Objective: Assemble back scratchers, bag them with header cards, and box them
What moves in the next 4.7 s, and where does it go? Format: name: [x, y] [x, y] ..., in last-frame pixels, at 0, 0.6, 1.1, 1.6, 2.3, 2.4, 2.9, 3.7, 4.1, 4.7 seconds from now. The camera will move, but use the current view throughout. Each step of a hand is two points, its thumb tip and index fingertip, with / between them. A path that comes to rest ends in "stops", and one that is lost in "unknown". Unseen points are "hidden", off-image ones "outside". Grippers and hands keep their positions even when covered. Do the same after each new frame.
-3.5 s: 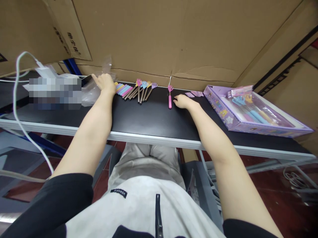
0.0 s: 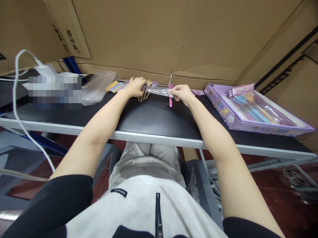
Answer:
clear plastic sleeve bag: [146, 88] [144, 88] [140, 87] [136, 87] [136, 87] [136, 87] [137, 87] [140, 88] stops
pink back scratcher: [170, 97] [170, 97] [170, 96] [175, 96] [174, 90] [173, 91] [170, 91] [164, 92] [161, 91] [157, 90]
left hand: [143, 91]/[147, 87] [159, 97]/[160, 89] [145, 90]/[147, 89] [141, 90]/[143, 89] [141, 91]/[142, 89] [141, 91]/[142, 90] [141, 91]/[143, 90] [147, 92]/[149, 91] stops
right hand: [165, 91]/[173, 91] [161, 90]/[171, 93] [168, 93]/[171, 94] [174, 97]/[178, 97] [178, 89]/[183, 87] [177, 90]/[183, 88] unknown

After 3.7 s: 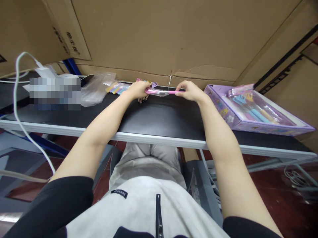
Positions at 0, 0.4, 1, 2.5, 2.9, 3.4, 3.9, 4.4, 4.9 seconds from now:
clear plastic sleeve bag: [140, 89] [141, 89] [142, 88] [145, 91] [145, 91] [149, 89] [160, 103] stops
pink back scratcher: [163, 93] [160, 91] [157, 90] [149, 91] [149, 92] [150, 90] [159, 101] [162, 99] [161, 99]
left hand: [147, 93]/[148, 92] [148, 92]/[149, 92] [148, 92]/[151, 92] [151, 94]/[154, 95] [151, 94]/[153, 95] [155, 93]/[159, 94] [161, 99]/[164, 98] [160, 102]/[164, 101] [156, 101]/[164, 100]
right hand: [171, 94]/[175, 92] [169, 95]/[171, 94] [167, 93]/[171, 93] [159, 95]/[166, 95] [160, 95]/[166, 96] [160, 101]/[164, 101] [158, 104]/[167, 105] [168, 95]/[172, 97] [191, 87]/[191, 90]

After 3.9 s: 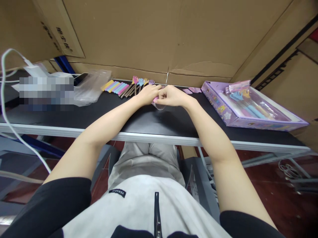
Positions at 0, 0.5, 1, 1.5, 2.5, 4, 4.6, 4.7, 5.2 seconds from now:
left hand: [158, 97]/[161, 96] [158, 100]/[161, 99] [153, 99]/[161, 98] stops
right hand: [155, 102]/[164, 102] [165, 93]/[170, 95] [188, 84]/[189, 88] [195, 90]/[194, 90] [198, 88]/[201, 84] [196, 92]/[194, 89] [196, 92]/[195, 87] [196, 92]/[195, 87] [198, 89]/[195, 86]

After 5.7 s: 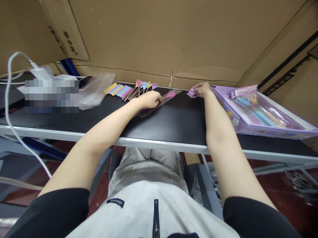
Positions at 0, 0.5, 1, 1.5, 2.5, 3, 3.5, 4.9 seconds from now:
pink header card: [193, 91] [192, 93] [190, 93] [200, 94] [200, 94] hidden hidden [188, 94]
right hand: [193, 93]/[191, 90] [190, 95]/[192, 91] [192, 99]/[189, 97] [200, 92]/[204, 89] [190, 96]/[201, 92] unknown

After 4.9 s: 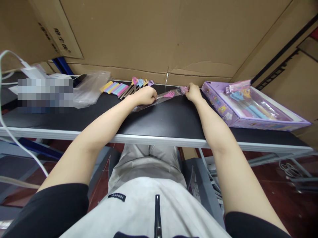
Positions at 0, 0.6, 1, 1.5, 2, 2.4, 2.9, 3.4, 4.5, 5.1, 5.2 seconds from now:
clear plastic sleeve bag: [158, 99] [152, 99] [148, 101] [145, 103] [144, 103] [144, 104] [144, 103] [144, 103] [148, 100] stops
pink back scratcher: [158, 99] [150, 100] [145, 101] [142, 103] [142, 104] [142, 103] [141, 104] [141, 104] [145, 101] [146, 100] [147, 100]
pink header card: [184, 90] [183, 87] [181, 87] [177, 82] [176, 87] [175, 87] [174, 88] [173, 90] [176, 89] stops
left hand: [151, 99]/[157, 101] [174, 95]/[174, 86] [173, 94]/[177, 85] [172, 98]/[175, 86] [167, 91]/[168, 84] [166, 91]/[169, 85] [167, 90]/[169, 85] [167, 90]/[168, 85] [172, 101]/[171, 91] stops
right hand: [187, 92]/[185, 90] [184, 91]/[186, 85] [182, 90]/[183, 85] [176, 85]/[181, 84] [175, 90]/[179, 87] [176, 89]/[178, 87] [174, 92]/[173, 84] [174, 92]/[170, 87] [177, 88]/[179, 86] [179, 86]/[179, 86] [180, 85]/[180, 86]

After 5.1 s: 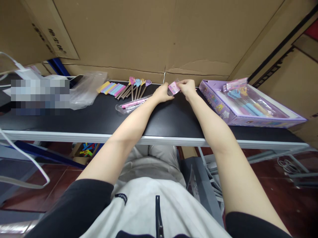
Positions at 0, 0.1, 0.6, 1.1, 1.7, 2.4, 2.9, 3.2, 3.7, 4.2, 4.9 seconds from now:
clear plastic sleeve bag: [147, 99] [148, 99] [149, 98] [150, 96] [150, 97] [159, 95] [145, 77] [138, 76] [136, 73] [141, 74] [145, 78]
pink back scratcher: [144, 100] [145, 100] [148, 99] [148, 98] [148, 98] [159, 95] [145, 84] [142, 83] [140, 79] [144, 78] [146, 81]
pink header card: [174, 88] [174, 87] [175, 87] [174, 85] [173, 86] [176, 82] [134, 47] [115, 53] [110, 54] [113, 59] [119, 68]
left hand: [171, 100]/[170, 89] [171, 100]/[168, 89] [172, 98]/[168, 91] [171, 96]/[168, 90] [170, 94]/[166, 87] [163, 95]/[163, 95] [146, 70]/[141, 70] [135, 69]/[134, 71] [130, 65]/[129, 71] [133, 68]/[129, 72] [139, 71]/[135, 75]
right hand: [176, 85]/[176, 85] [178, 84]/[177, 85] [176, 81]/[176, 84] [178, 80]/[175, 81] [173, 81]/[175, 84] [176, 77]/[176, 78] [161, 82]/[165, 79] [150, 101]/[156, 99] [153, 99]/[160, 95] [157, 91]/[166, 90] [158, 88]/[169, 89]

